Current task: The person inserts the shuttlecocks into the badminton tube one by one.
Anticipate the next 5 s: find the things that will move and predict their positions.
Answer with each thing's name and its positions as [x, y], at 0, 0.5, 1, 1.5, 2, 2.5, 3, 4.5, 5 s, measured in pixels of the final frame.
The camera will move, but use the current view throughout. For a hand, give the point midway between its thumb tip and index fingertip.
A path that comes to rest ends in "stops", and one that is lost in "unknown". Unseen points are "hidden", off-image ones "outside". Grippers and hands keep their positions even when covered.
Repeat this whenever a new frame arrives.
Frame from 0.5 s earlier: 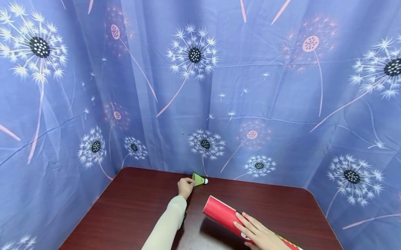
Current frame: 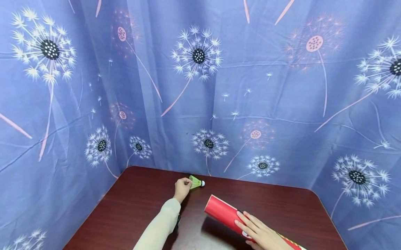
green shuttlecock: [197, 183] [196, 182] [193, 186] [192, 191] [197, 199] [199, 202] [199, 204] hidden hidden
left hand: [194, 183] [193, 183] [188, 186] [186, 192] [193, 200] [197, 203] [198, 207] [199, 208] [187, 207]
right hand: [242, 233] [241, 234] [240, 234] [238, 232] [237, 233] [236, 234] [236, 237] [233, 233] [232, 225]

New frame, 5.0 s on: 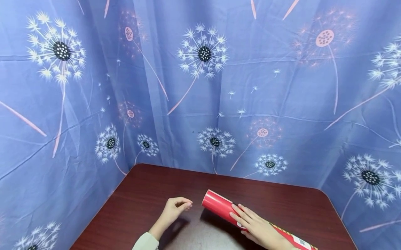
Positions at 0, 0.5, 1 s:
red badminton tube: [256, 224] [262, 217] [264, 217]
right hand: [238, 224] [241, 213] [242, 214]

